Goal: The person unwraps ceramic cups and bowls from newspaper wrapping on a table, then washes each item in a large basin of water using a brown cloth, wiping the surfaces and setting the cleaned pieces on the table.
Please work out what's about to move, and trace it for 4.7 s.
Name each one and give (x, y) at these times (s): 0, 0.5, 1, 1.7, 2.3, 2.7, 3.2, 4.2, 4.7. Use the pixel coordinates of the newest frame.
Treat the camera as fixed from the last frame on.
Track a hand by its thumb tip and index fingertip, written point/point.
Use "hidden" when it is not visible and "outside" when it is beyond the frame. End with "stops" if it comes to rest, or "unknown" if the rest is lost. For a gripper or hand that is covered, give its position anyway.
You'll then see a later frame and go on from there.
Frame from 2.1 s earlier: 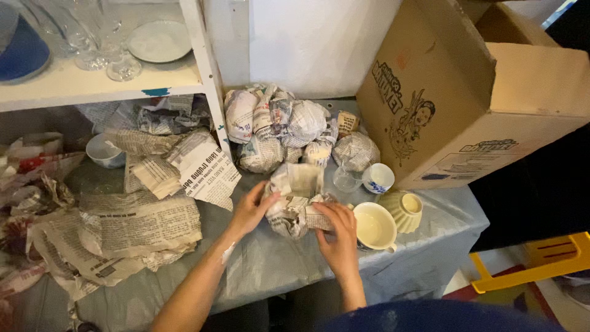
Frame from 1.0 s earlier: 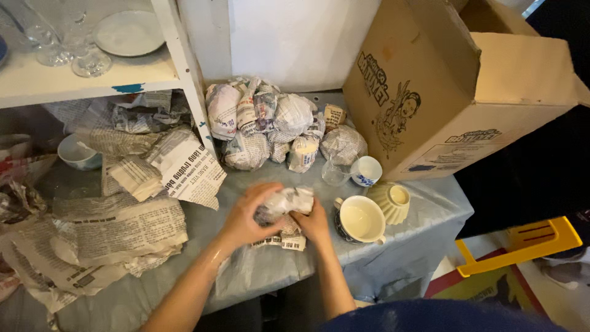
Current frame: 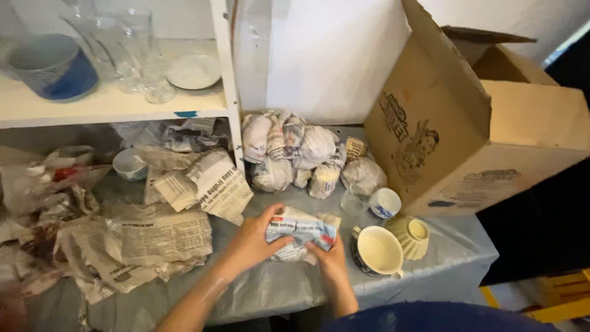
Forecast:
large crumpled newspaper sheet: (301, 232) (167, 137) (195, 129) (192, 135) stops
small narrow newspaper wrapper: (276, 136) (276, 136) (276, 136) (276, 125) (284, 141) (308, 215) (313, 218) (314, 220) (310, 224)
left hand: (290, 241)/(283, 205) (194, 146)/(169, 123) (234, 120)/(216, 93) (291, 154)/(289, 115) (292, 155)/(288, 126) (299, 215)/(308, 196) (304, 228)/(312, 211) (305, 231)/(309, 220) (302, 219)/(306, 211)
right hand: (305, 242)/(317, 220) (290, 236)/(290, 230) (284, 239)/(284, 235) (284, 234)/(284, 231) (283, 233)/(284, 229) (307, 226)/(313, 216) (302, 231)/(311, 223) (302, 232)/(305, 232) (310, 232)/(308, 233)

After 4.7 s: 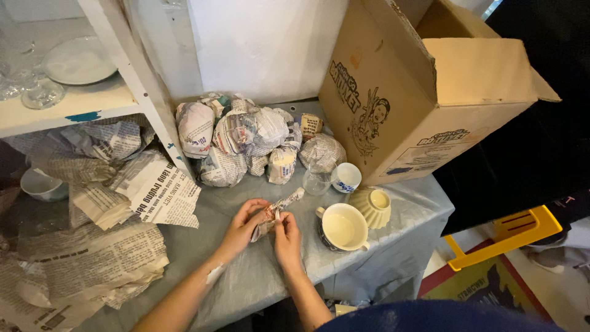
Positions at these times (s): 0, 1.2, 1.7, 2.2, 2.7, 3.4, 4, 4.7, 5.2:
small narrow newspaper wrapper: (276, 211) (269, 204) (256, 206) (257, 200) (278, 214) (277, 216) (277, 217) (277, 224) (266, 228)
left hand: (266, 208)/(269, 198) (260, 204)/(263, 194) (251, 192)/(255, 182) (256, 203)/(246, 180) (271, 230)/(276, 207) (273, 227)/(275, 209) (272, 232)/(273, 212) (274, 237)/(276, 216) (268, 219)/(266, 214)
right hand: (277, 218)/(276, 220) (267, 224)/(268, 221) (274, 226)/(275, 224) (283, 218)/(302, 206) (276, 222)/(291, 210) (284, 217)/(289, 210) (279, 219)/(293, 210) (286, 216)/(285, 210) (273, 219)/(276, 208)

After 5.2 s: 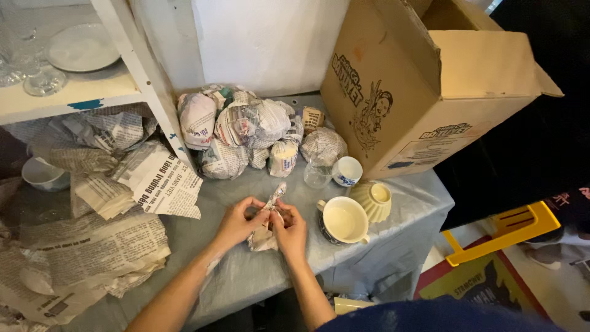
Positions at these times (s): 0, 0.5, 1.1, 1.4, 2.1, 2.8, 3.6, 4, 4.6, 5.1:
small narrow newspaper wrapper: (266, 221) (256, 204) (264, 207) (254, 206) (239, 199) (214, 177) (282, 208) (173, 162) (142, 125) (134, 116)
yellow ceramic soup spoon: hidden hidden hidden hidden (269, 216) (286, 201) (228, 223) (254, 215) (254, 212) (264, 211)
left hand: (269, 212)/(267, 207) (251, 192)/(248, 184) (258, 204)/(257, 190) (252, 195)/(250, 183) (222, 177)/(219, 165) (191, 179)/(168, 168) (270, 216)/(273, 199) (160, 176)/(163, 153) (177, 129)/(171, 108) (216, 181)/(208, 167)
right hand: (273, 212)/(276, 202) (260, 221)/(265, 211) (269, 214)/(267, 220) (264, 221)/(260, 214) (282, 211)/(279, 213) (304, 212)/(303, 204) (279, 215)/(298, 203) (264, 222)/(269, 207) (255, 226)/(265, 212) (258, 229)/(277, 206)

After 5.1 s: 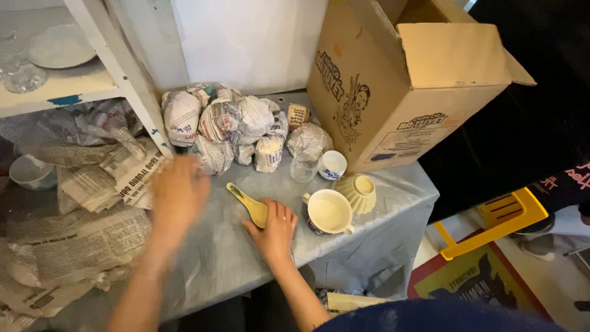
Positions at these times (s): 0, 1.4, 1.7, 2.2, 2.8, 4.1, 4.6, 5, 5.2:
two-handled cream cup with blue pattern: (328, 212) outside outside outside outside outside outside outside outside
brown cloth: hidden (418, 324) (418, 324) (418, 324) (418, 324) outside outside outside outside
left hand: (202, 177)/(194, 163) outside/(369, 323) outside outside outside outside outside outside outside
right hand: (246, 224)/(264, 201) outside outside outside outside outside outside outside outside

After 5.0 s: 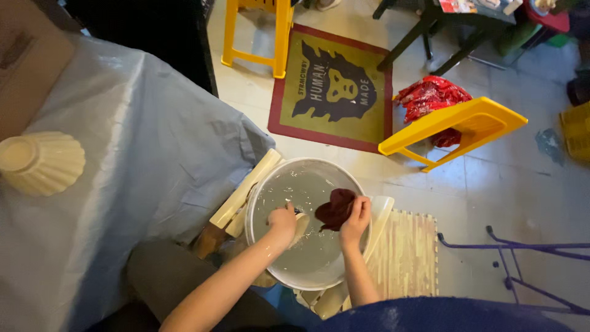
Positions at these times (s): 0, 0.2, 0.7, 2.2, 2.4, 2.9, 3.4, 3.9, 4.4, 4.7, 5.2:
two-handled cream cup with blue pattern: (296, 227) (294, 229) (297, 204) (291, 202) (296, 202) (300, 201) (300, 208) (308, 211) (319, 211) (301, 226) (305, 221)
brown cloth: (336, 209) (343, 210) (360, 210) (302, 203) (302, 204) (311, 210) (354, 201) (338, 196) (340, 192) (329, 207) (335, 214)
left hand: (287, 226)/(286, 202) (291, 222)/(289, 202) (285, 207)/(278, 181) (286, 214)/(279, 184) (287, 216)/(280, 185) (288, 218)/(282, 187) (280, 211)/(278, 186) (293, 230)/(297, 197) (299, 231)/(293, 195) (292, 231)/(288, 199) (288, 229)/(292, 200)
right hand: (362, 194)/(355, 197) (373, 202)/(364, 201) (397, 208)/(384, 198) (303, 214)/(305, 197) (292, 222)/(308, 201) (299, 213)/(309, 206) (372, 205)/(369, 186) (322, 209)/(329, 192) (334, 199)/(364, 188) (304, 220)/(323, 197) (321, 216)/(339, 196)

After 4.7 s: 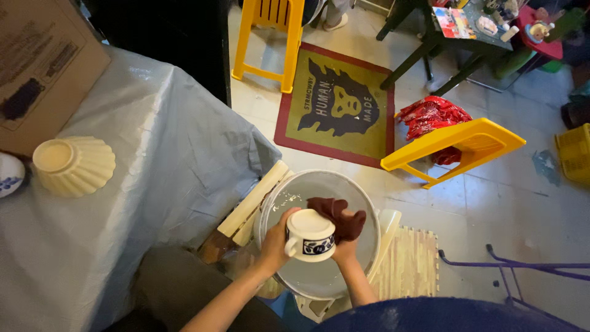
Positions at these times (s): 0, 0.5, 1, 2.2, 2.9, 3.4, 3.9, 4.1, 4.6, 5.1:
two-handled cream cup with blue pattern: (310, 236) (314, 231) (304, 229) (310, 215) (309, 213) (310, 214) (302, 206) (303, 209) (304, 212) (306, 217)
brown cloth: (339, 218) (345, 224) (329, 223) (310, 228) (307, 227) (316, 222) (301, 220) (305, 222) (326, 232) (338, 209)
left hand: (301, 241)/(298, 209) (296, 239)/(302, 210) (295, 232)/(298, 212) (294, 225)/(291, 206) (290, 224)/(290, 203) (299, 223)/(289, 203) (289, 220)/(280, 200) (292, 221)/(281, 202) (293, 219)/(285, 201) (290, 224)/(285, 201)
right hand: (313, 230)/(332, 208) (329, 226)/(347, 208) (315, 238)/(332, 214) (306, 242)/(307, 225) (304, 236)/(335, 195) (326, 216)/(328, 195) (306, 233)/(310, 204) (299, 234)/(318, 204) (328, 238)/(332, 219) (330, 227)/(347, 195)

